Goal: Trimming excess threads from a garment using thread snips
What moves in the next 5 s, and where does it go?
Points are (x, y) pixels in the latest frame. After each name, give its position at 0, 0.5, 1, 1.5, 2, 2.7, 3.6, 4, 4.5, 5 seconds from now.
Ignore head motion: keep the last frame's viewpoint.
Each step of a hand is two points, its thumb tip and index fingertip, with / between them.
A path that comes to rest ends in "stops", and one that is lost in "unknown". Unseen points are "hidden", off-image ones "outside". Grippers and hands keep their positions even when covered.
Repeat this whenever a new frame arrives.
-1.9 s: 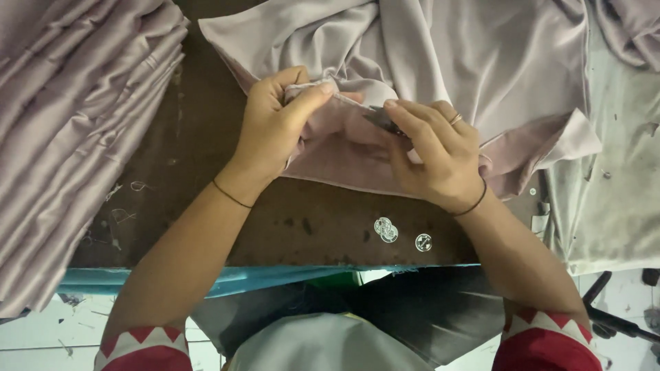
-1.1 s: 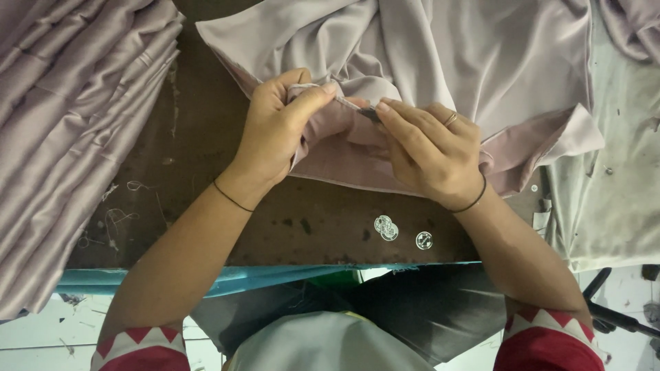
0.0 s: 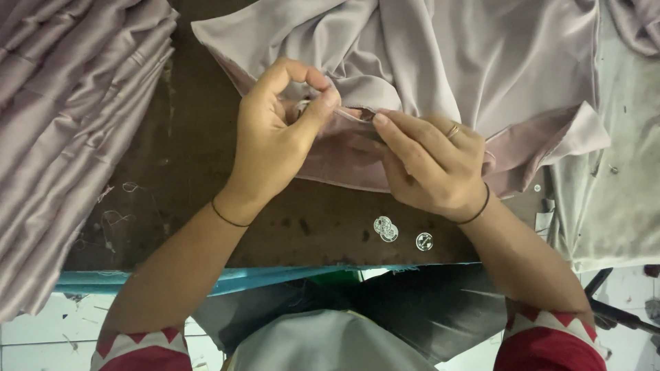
pale mauve satin garment: (418, 93) (417, 93) (417, 94) (419, 93) (419, 93) (424, 90) (430, 80) stops
black thread snips: (377, 128) (373, 124) (370, 126) (371, 124) (371, 125) (388, 138) (378, 129) (374, 128) stops
left hand: (336, 93)/(327, 95) (319, 80)/(330, 76) (328, 88)/(339, 81) (328, 86)/(342, 80) (328, 88)/(342, 79) (334, 91)/(347, 82) (337, 93)/(355, 69) stops
right hand: (387, 133)/(378, 119) (380, 132)/(381, 112) (383, 131)/(377, 115) (386, 128)/(376, 115) (381, 130)/(379, 112) (388, 134)/(374, 121) (392, 129)/(376, 119) (391, 135)/(376, 126) stops

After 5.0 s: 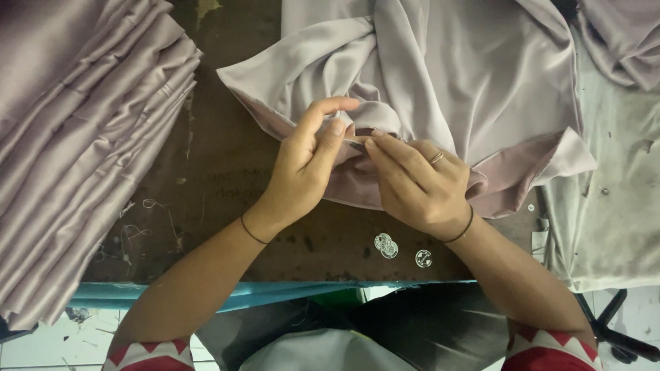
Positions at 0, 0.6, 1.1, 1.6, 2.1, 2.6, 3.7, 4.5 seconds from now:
pale mauve satin garment: (421, 108) (425, 108) (425, 103) (418, 99) (419, 108) (426, 105) (418, 90) (413, 84)
black thread snips: (367, 148) (368, 150) (409, 145) (382, 149) (370, 150) (378, 149) (416, 153) (393, 135)
left hand: (338, 121)/(356, 102) (347, 126)/(365, 106) (325, 112)/(345, 96) (320, 105)/(340, 91) (329, 111)/(348, 98) (326, 109)/(344, 97) (366, 149)/(367, 141) (317, 98)/(322, 88)
right hand: (386, 162)/(371, 150) (390, 165)/(371, 151) (390, 137)/(398, 114) (382, 155)/(376, 137) (383, 156)/(373, 142) (392, 154)/(376, 138) (375, 149)/(373, 148) (370, 124)/(388, 89)

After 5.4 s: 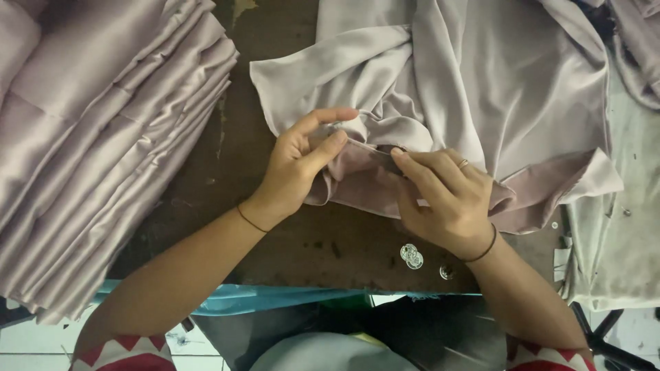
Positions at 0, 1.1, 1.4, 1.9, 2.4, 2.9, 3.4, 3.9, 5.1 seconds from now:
black thread snips: (393, 164) (386, 163) (384, 164) (401, 157) (442, 148) (452, 139) (524, 97) (555, 87) (479, 129)
left hand: (345, 135)/(355, 111) (349, 145)/(362, 117) (352, 152)/(364, 123) (351, 150)/(367, 121) (346, 141)/(360, 115) (348, 140)/(362, 112) (342, 135)/(351, 114) (330, 143)/(351, 120) (336, 139)/(335, 90)
right hand: (401, 169)/(396, 158) (404, 169)/(393, 160) (399, 170)/(389, 160) (419, 162)/(408, 151) (421, 141)/(436, 113) (429, 128)/(449, 102) (510, 88)/(525, 78) (540, 79)/(553, 73) (445, 132)/(449, 110)

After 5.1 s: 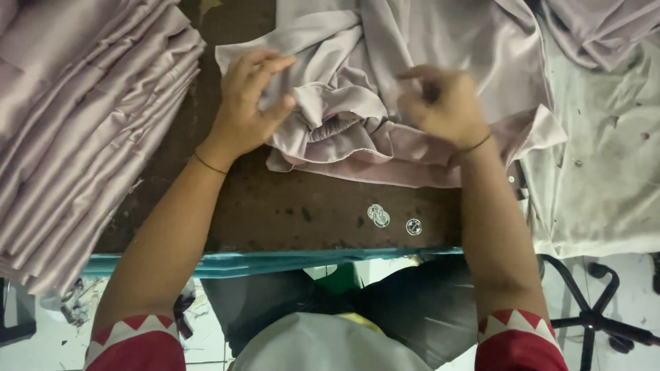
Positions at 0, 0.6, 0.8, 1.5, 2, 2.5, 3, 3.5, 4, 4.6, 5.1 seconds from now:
pale mauve satin garment: (392, 85) (395, 73) (396, 71) (394, 77) (393, 76) (398, 75) (399, 73) (389, 69) (392, 79) stops
black thread snips: (429, 91) (481, 66) (467, 68) (451, 84) (453, 82) (455, 63) (465, 61) (386, 103) (345, 128) (344, 133) (355, 126)
left hand: (294, 103)/(291, 61) (248, 77)/(241, 78) (299, 107)/(289, 92) (270, 86)/(274, 91) (268, 82)/(275, 83) (292, 90)/(293, 78) (317, 126)/(308, 108) (299, 104)/(301, 104) (306, 106)/(309, 109) (315, 112)/(316, 117) (303, 107)/(305, 110)
right hand: (399, 96)/(402, 77) (469, 68)/(471, 66) (459, 73)/(467, 82) (430, 110)/(426, 87) (440, 94)/(447, 97) (455, 72)/(457, 59) (456, 65)/(462, 50) (356, 106)/(365, 81) (325, 136)/(330, 112) (321, 139)/(322, 120) (335, 132)/(337, 116)

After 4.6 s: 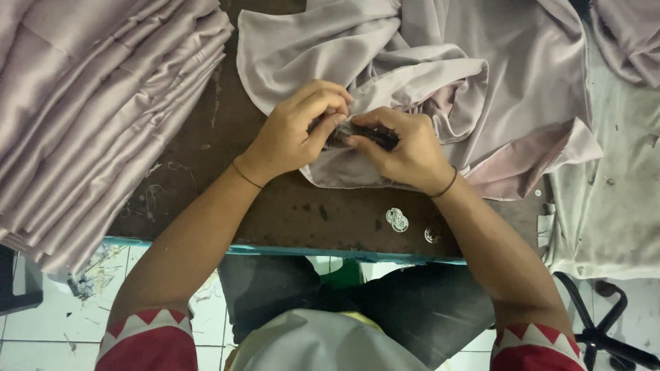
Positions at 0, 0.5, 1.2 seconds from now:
black thread snips: (371, 133) (384, 127) (502, 67)
left hand: (345, 110)/(347, 115) (334, 103)/(335, 107) (292, 121)/(288, 114)
right hand: (347, 138)/(350, 118) (362, 132)/(366, 115) (481, 50)/(493, 45)

